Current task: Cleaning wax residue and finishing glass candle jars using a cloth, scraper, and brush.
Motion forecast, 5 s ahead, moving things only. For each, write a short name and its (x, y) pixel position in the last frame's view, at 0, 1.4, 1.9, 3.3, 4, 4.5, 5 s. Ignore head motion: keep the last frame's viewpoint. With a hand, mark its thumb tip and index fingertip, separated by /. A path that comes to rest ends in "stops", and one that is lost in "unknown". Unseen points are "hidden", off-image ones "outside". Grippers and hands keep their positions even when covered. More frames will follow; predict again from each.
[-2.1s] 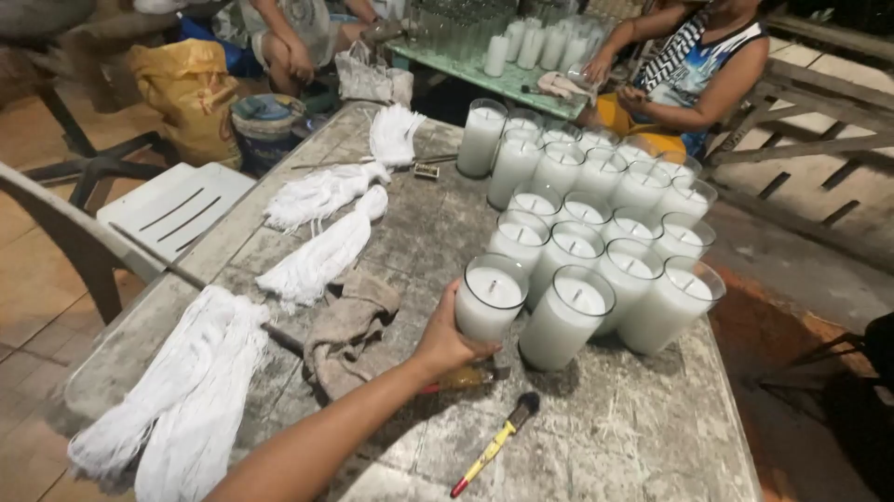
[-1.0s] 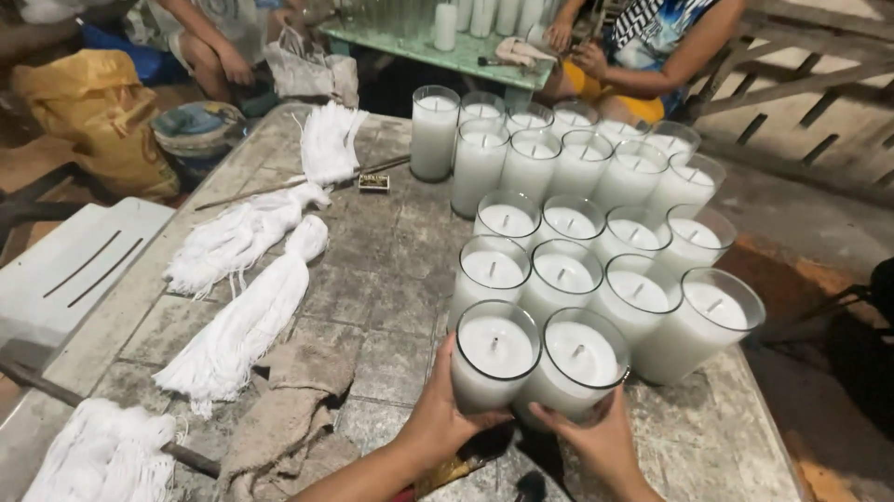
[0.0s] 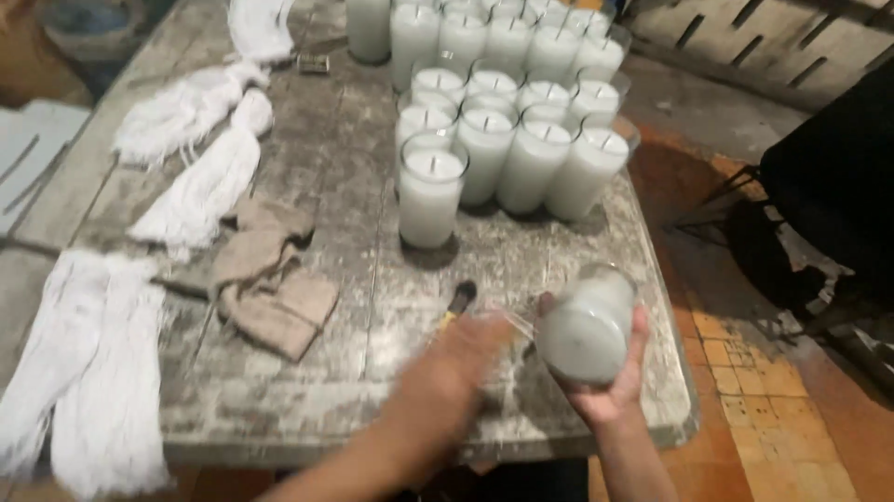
white candle in glass jar: (588, 328) (563, 330) (638, 325) (587, 371) (536, 341) (571, 342) (586, 336)
red utility knife with yellow tape: (482, 339) (506, 335) (443, 392) (429, 386) (470, 307) (443, 378) (475, 388)
left hand: (482, 394)/(516, 325) (557, 380)/(533, 306) (478, 360)/(488, 365) (462, 388)/(471, 378) (495, 301)/(519, 273) (462, 367)/(460, 353) (458, 423)/(468, 368)
right hand: (646, 309)/(569, 290) (596, 302)/(544, 298) (595, 343)/(662, 308) (541, 418)/(599, 363) (566, 384)/(487, 401) (632, 327)/(572, 308) (640, 331)/(614, 301)

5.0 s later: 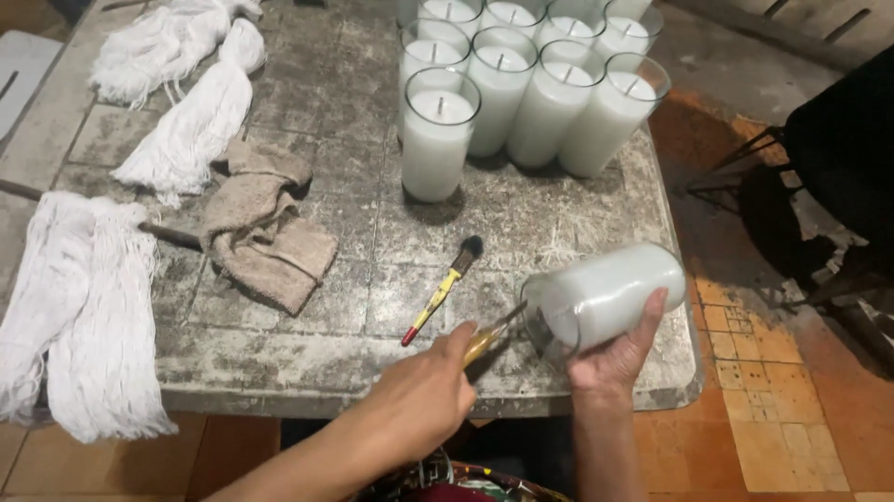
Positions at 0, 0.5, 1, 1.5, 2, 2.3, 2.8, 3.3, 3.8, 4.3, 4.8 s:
white candle in glass jar: (603, 298) (584, 290) (575, 289) (569, 284) (571, 285) (572, 286) (572, 285) (565, 279) (565, 282) (574, 279) (578, 283)
red utility knife with yellow tape: (478, 347) (481, 350) (485, 353) (470, 348) hidden hidden hidden hidden hidden (455, 351) (469, 314)
left hand: (460, 383)/(471, 327) (456, 370)/(495, 309) (467, 369)/(492, 341) (434, 378)/(493, 323) (440, 387)/(505, 327) (436, 398)/(503, 339) (439, 387)/(497, 325) (449, 368)/(490, 312) (451, 355)/(480, 331) (439, 379)/(479, 320) (444, 358)/(488, 299)
right hand: (660, 294)/(630, 262) (638, 285)/(597, 264) (626, 280)/(589, 259) (608, 268)/(584, 255) (610, 270)/(587, 255) (615, 272)/(587, 257) (615, 272)/(587, 255) (605, 260)/(579, 255) (609, 260)/(572, 258) (612, 285)/(588, 255) (626, 276)/(596, 250)

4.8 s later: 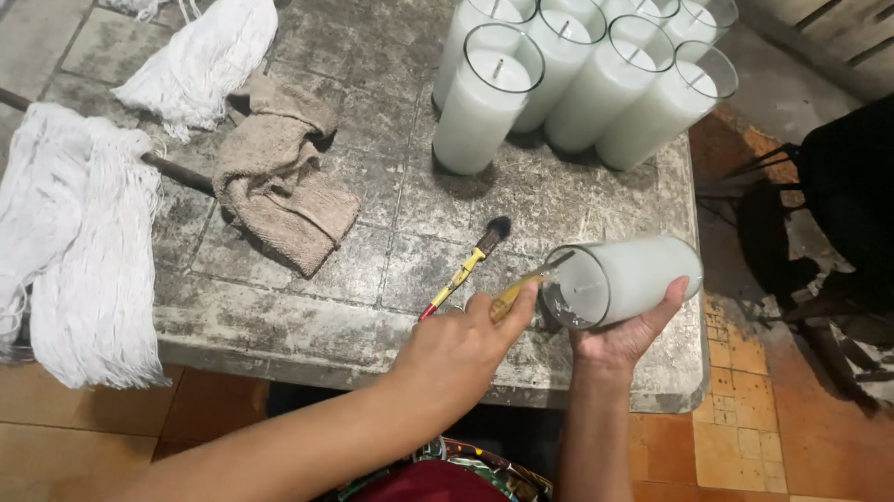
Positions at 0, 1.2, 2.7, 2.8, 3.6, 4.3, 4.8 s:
red utility knife with yellow tape: (508, 298) (492, 303) (511, 354) (523, 313) (529, 302) (496, 345) (518, 285)
left hand: (474, 341)/(532, 285) (462, 338)/(522, 289) (485, 364)/(534, 327) (467, 362)/(526, 312) (459, 358)/(522, 302) (481, 353)/(524, 318) (436, 343)/(517, 296)

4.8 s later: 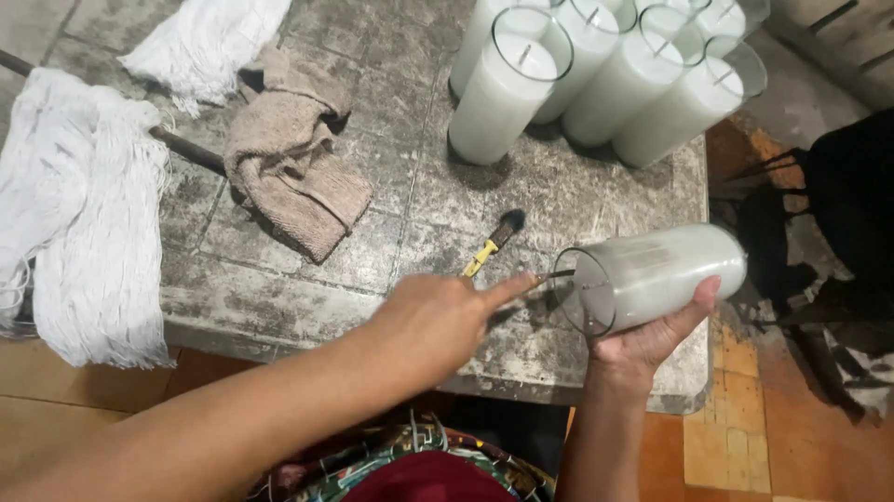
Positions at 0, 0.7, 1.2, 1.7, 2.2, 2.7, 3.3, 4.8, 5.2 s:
white candle in glass jar: (648, 278) (660, 265) (667, 259) (667, 259) (658, 268) (673, 284) (686, 280) (661, 282) (670, 294)
red utility knife with yellow tape: (542, 279) (486, 289) (470, 321) (504, 261) (524, 184) (621, 173) (629, 179) (636, 156) (661, 170)
left hand: (456, 336)/(539, 290) (481, 313)/(493, 280) (470, 347)/(487, 326) (514, 279)/(502, 277) (663, 244)/(711, 239) (688, 244)/(677, 244) (693, 245)/(674, 241) (702, 247)/(683, 245) (690, 267)/(668, 254)
right hand: (710, 285)/(677, 234) (670, 283)/(601, 248) (549, 283)/(547, 277) (628, 315)/(651, 313) (631, 294)/(695, 224) (610, 308)/(684, 225) (620, 309)/(680, 234) (612, 310)/(666, 237) (623, 311)/(679, 228)

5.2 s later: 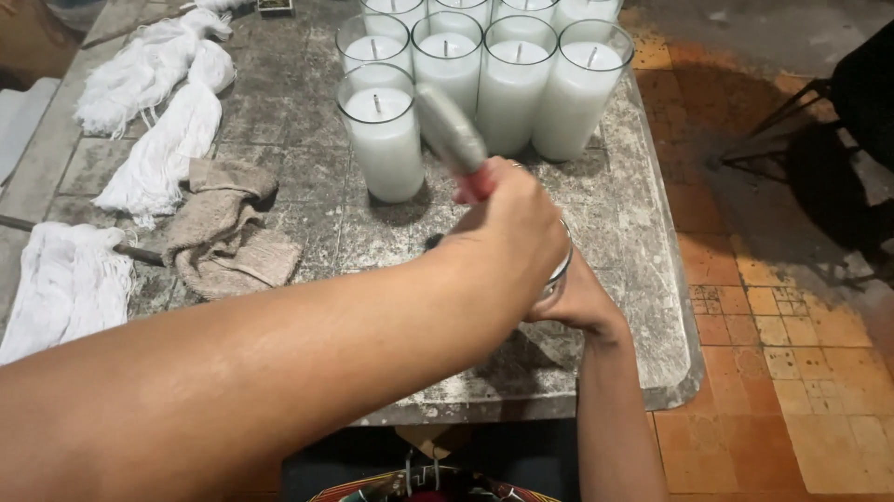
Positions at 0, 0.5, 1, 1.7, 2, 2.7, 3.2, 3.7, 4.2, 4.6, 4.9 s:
white candle in glass jar: (550, 279) (493, 227) (546, 274) (557, 293) (495, 236) (521, 261) (538, 278) (509, 245) (486, 218) (548, 260) (544, 274)
red utility knife with yellow tape: (469, 167) (522, 158) (431, 141) (422, 151) (492, 184) (466, 187) (366, 136) (475, 155) (483, 136) (384, 107) (432, 133)
left hand: (529, 249)/(512, 242) (536, 237)/(524, 233) (531, 260)/(515, 229) (527, 295)/(531, 248) (537, 246)/(533, 242) (545, 245)/(528, 236) (504, 240)/(515, 234) (520, 246)/(512, 238) (533, 220)/(536, 215) (511, 238)/(521, 212) (537, 225)/(530, 215)
right hand: (496, 307)/(550, 212) (492, 313)/(550, 200) (487, 303)/(563, 210) (513, 315)/(575, 213) (490, 321)/(547, 218) (480, 330)/(525, 223) (506, 328)/(563, 210) (492, 307)/(534, 206) (513, 290)/(539, 198) (526, 298)/(563, 189) (485, 288)/(568, 190)

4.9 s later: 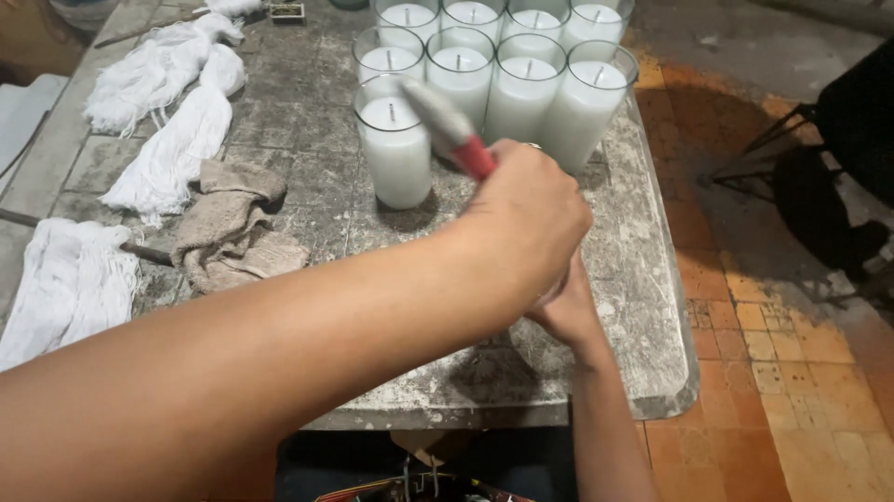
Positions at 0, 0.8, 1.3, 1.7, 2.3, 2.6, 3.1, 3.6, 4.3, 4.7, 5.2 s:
white candle in glass jar: (550, 286) (557, 262) (512, 256) (512, 256) (532, 280) (510, 306) (520, 342) (571, 315) (522, 329) (479, 303) (485, 270)
red utility knife with yellow tape: (464, 148) (377, 164) (318, 332) (282, 304) stops
yellow brush with red tip: (432, 266) (432, 266) (432, 266) (432, 266) (398, 262) (359, 256) (352, 403) (126, 332) (328, 420) (284, 379) (340, 370)
left hand: (552, 239)/(543, 228) (497, 297)/(499, 270) (373, 337)/(386, 315) (399, 317)/(374, 290) (438, 279)/(438, 266) (418, 273)/(423, 268) (436, 357)/(427, 365) (319, 316)/(301, 302) (426, 379)/(416, 381) (379, 365)/(374, 356) (405, 357)/(408, 351)
right hand: (498, 298)/(578, 205) (498, 299)/(589, 210) (433, 342)/(427, 337) (478, 320)/(480, 321) (561, 269)/(534, 256) (573, 298)/(492, 278) (544, 345)/(513, 297) (523, 369)/(576, 282) (499, 350)/(526, 264) (481, 326)/(497, 258) (492, 271)/(487, 257)

